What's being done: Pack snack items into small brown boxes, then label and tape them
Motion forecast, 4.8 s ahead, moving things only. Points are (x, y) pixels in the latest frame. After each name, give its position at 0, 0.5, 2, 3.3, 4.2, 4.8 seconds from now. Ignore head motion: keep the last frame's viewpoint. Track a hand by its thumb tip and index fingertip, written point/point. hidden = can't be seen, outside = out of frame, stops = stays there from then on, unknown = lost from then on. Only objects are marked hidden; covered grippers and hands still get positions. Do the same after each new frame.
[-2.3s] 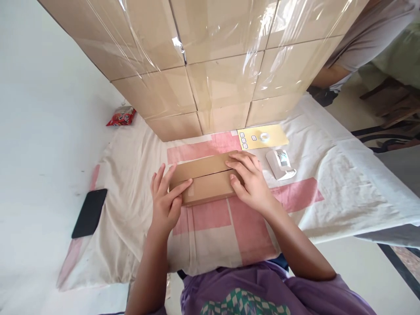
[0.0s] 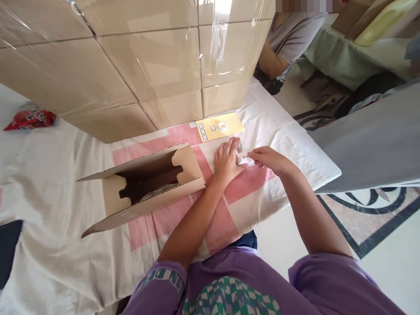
small brown cardboard box: (148, 187) (148, 187) (148, 187) (152, 183) (153, 178) (160, 178)
strip of clear tape: (245, 158) (245, 162) (252, 176) hidden (128, 187) (152, 183)
left hand: (244, 163)/(238, 140) (243, 161)/(239, 141) (245, 171)/(244, 153) (149, 221)/(149, 226) (132, 207)/(130, 209) (151, 178)/(147, 185)
right hand: (243, 155)/(256, 161) (243, 160)/(255, 167) (256, 171)/(259, 179) (189, 179)/(186, 151) (172, 177)/(166, 167) (172, 185)/(161, 164)

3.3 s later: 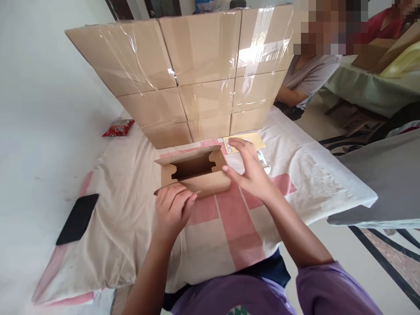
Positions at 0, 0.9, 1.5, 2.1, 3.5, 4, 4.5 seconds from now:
strip of clear tape: hidden (179, 171) (195, 171) stops
left hand: (193, 195)/(193, 199) (179, 188)/(179, 187) (195, 168)/(190, 174) (196, 170)/(190, 173) (196, 165)/(184, 163) stops
right hand: (224, 168)/(225, 148) (208, 171)/(203, 164) (207, 177)/(200, 162) (207, 177)/(200, 163) (207, 178)/(199, 163) (234, 142)/(230, 139) (238, 144)/(236, 143)

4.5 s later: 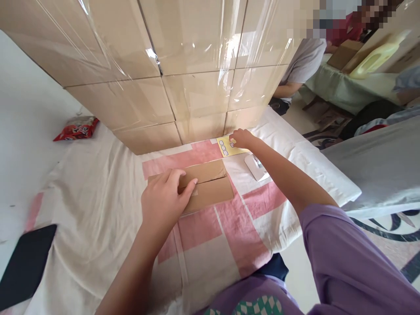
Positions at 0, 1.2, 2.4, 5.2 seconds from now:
small brown cardboard box: (198, 186) (199, 187) (206, 194) (190, 199)
strip of clear tape: (195, 191) (195, 191) (192, 197) (177, 203)
left hand: (190, 179)/(183, 178) (189, 179)/(181, 178) (184, 186)/(180, 183) (204, 241)/(189, 241)
right hand: (234, 145)/(231, 143) (233, 143)/(232, 145) (228, 202)/(233, 201) (224, 204)/(216, 188)

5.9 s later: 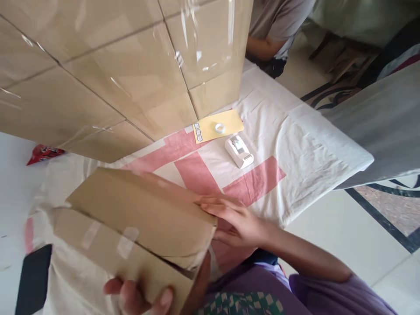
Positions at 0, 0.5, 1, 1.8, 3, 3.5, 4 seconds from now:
small brown cardboard box: (135, 236) (301, 116) (290, 99) (270, 63) (266, 73) stops
small brown cardboard box: hidden hidden hidden hidden (21, 100) (9, 109) (6, 123)
red snack packet: (45, 154) (45, 154) (45, 154) (45, 154) (41, 144) (37, 141) (33, 138)
right hand: (209, 244)/(200, 209) (319, 157)/(335, 138) (312, 139)/(325, 128) (301, 141)/(302, 134) (1, 140)/(9, 108) (29, 128)/(32, 123) (3, 135)/(11, 132)

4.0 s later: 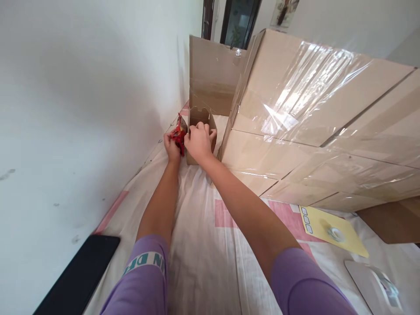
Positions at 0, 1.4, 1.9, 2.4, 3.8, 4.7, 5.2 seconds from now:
small brown cardboard box: (201, 131) hidden outside hidden outside outside outside
red snack packet: (178, 135) hidden hidden outside outside outside outside

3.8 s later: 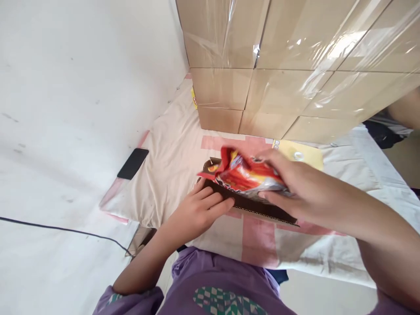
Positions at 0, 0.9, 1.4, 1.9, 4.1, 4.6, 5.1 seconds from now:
small brown cardboard box: (249, 199) (248, 190) (250, 183) (254, 182) (268, 193) (272, 154) (283, 146)
red snack packet: (244, 174) (239, 193) stops
left hand: (219, 206)/(231, 202) (218, 208)/(233, 206) (213, 207)/(204, 172) (211, 195)/(205, 169) (273, 212)/(278, 179) (272, 177)/(274, 150) unknown
right hand: (262, 190)/(258, 169) (284, 192)/(274, 192) (280, 222)/(267, 193) (279, 207)/(284, 189) unknown

